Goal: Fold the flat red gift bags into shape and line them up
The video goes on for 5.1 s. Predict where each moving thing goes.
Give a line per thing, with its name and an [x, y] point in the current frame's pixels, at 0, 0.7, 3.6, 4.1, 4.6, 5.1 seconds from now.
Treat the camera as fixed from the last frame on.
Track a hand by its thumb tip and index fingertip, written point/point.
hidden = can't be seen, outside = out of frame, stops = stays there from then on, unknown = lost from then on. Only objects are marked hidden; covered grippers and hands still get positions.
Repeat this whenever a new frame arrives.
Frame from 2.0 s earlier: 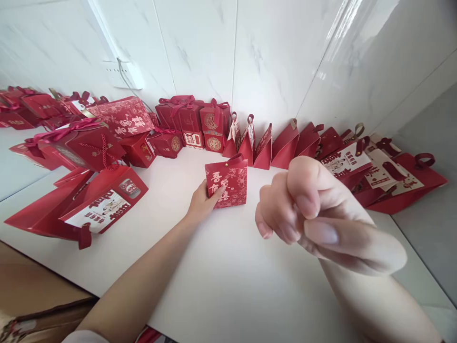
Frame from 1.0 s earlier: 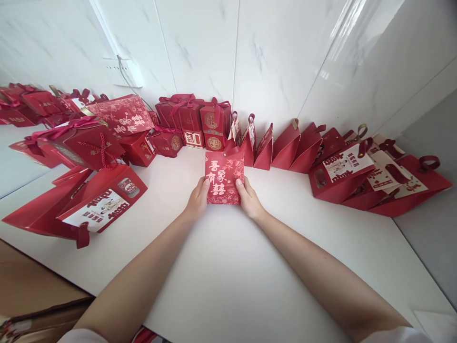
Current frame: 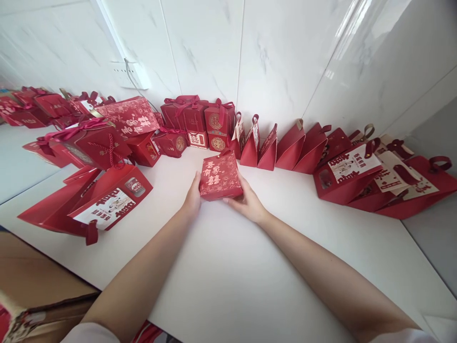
red floral gift bag with gold characters: [220, 177] [227, 181] hidden [224, 168] [225, 168] [224, 173]
right hand: [226, 201]/[235, 168] [236, 183]/[232, 189] [229, 199]/[236, 173] [236, 184]/[238, 169] [239, 183]/[239, 170] [249, 181]/[242, 165]

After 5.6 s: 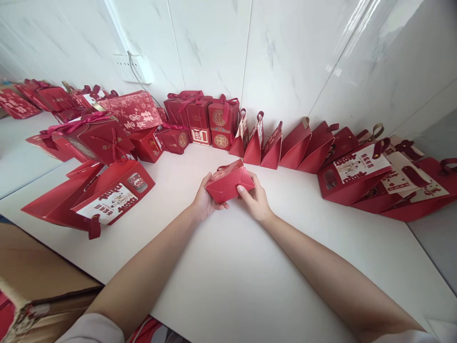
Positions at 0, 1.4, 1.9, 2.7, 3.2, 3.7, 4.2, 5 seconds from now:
red floral gift bag with gold characters: [229, 182] [224, 192] [227, 196] [236, 205] [237, 206] [236, 208] [238, 208] [241, 212]
left hand: [212, 172]/[230, 176] [227, 189]/[228, 168] [218, 175]/[219, 176] [229, 188]/[228, 187] [233, 191]/[232, 189] [235, 195]/[237, 193] [236, 193]/[237, 192] [238, 197]/[240, 195]
right hand: [239, 186]/[240, 173] [220, 216]/[229, 174] [243, 185]/[234, 176] [264, 203]/[263, 197] [260, 195]/[256, 192] [251, 196]/[242, 192] [261, 199]/[259, 192] [271, 205]/[273, 203]

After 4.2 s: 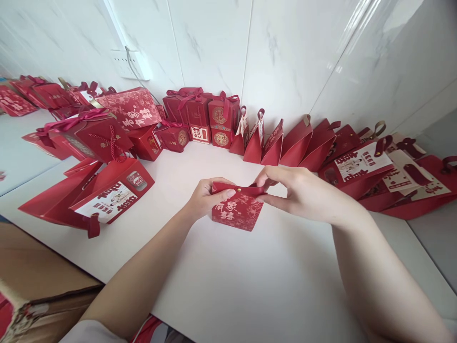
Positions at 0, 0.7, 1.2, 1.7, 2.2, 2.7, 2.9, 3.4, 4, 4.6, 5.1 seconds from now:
red floral gift bag with gold characters: [238, 207] [241, 210] [241, 209] [240, 211] [244, 210] [249, 210] [252, 208] [252, 206] [255, 206] [252, 205] [249, 205]
left hand: [236, 192]/[237, 190] [239, 195]/[240, 194] [237, 194]/[239, 193] [238, 193]/[239, 190] [235, 195]/[231, 183] [232, 191]/[232, 189] [233, 191]/[234, 191] [235, 193]/[236, 193] [238, 194]/[236, 192] [238, 192]/[241, 182] [232, 184]/[232, 189]
right hand: [262, 198]/[259, 191] [272, 203]/[274, 202] [260, 187]/[259, 184] [243, 186]/[236, 188] [247, 187]/[237, 190] [251, 184]/[240, 187] [252, 183]/[241, 188] [250, 183]/[240, 191] [256, 191]/[254, 180] [253, 187]/[250, 189] [256, 193]/[251, 197]

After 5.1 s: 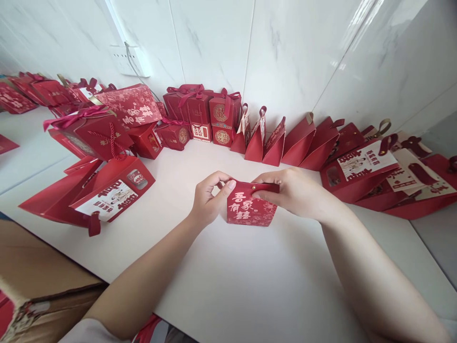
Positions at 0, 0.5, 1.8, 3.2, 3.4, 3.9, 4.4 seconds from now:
red floral gift bag with gold characters: [251, 204] [252, 203] [255, 202] [255, 193] [256, 194] [251, 177] [232, 171]
left hand: [234, 183]/[234, 188] [235, 185]/[235, 188] [241, 201]/[241, 192] [257, 219]/[252, 180] [257, 216]/[251, 185] [235, 187]/[233, 173] [211, 167]/[224, 167]
right hand: [259, 192]/[253, 195] [260, 190]/[257, 191] [257, 190]/[272, 197] [283, 183]/[272, 181] [291, 189]/[276, 187] [273, 164]/[269, 158] [246, 176]/[241, 173]

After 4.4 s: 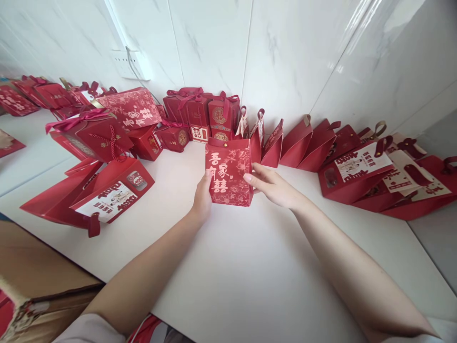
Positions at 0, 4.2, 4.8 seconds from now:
red gift bag with window and white card: [113, 192] [111, 209] [193, 209]
left hand: [209, 169]/[223, 168] [113, 215]/[95, 218] [202, 182]/[218, 165]
right hand: [243, 177]/[239, 174] [218, 214]/[212, 214] [223, 213]/[224, 176]

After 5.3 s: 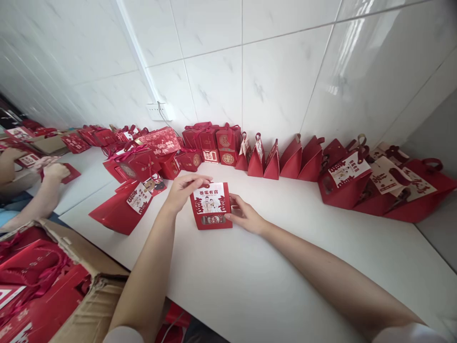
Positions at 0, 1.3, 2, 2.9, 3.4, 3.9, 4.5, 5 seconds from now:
red gift bag with window and white card: [211, 206] [234, 182] [227, 178] [223, 189] [228, 189] [226, 188] [231, 178] [238, 182]
left hand: [204, 180]/[207, 182] [225, 187]/[227, 186] [213, 185]/[206, 170] [192, 181]/[207, 177] unknown
right hand: [225, 216]/[224, 195] [244, 186]/[245, 188] [227, 205]/[224, 209] [226, 219]/[217, 202] [224, 215]/[217, 215] [225, 214]/[221, 213] [241, 191]/[241, 189] [256, 178]/[254, 184]

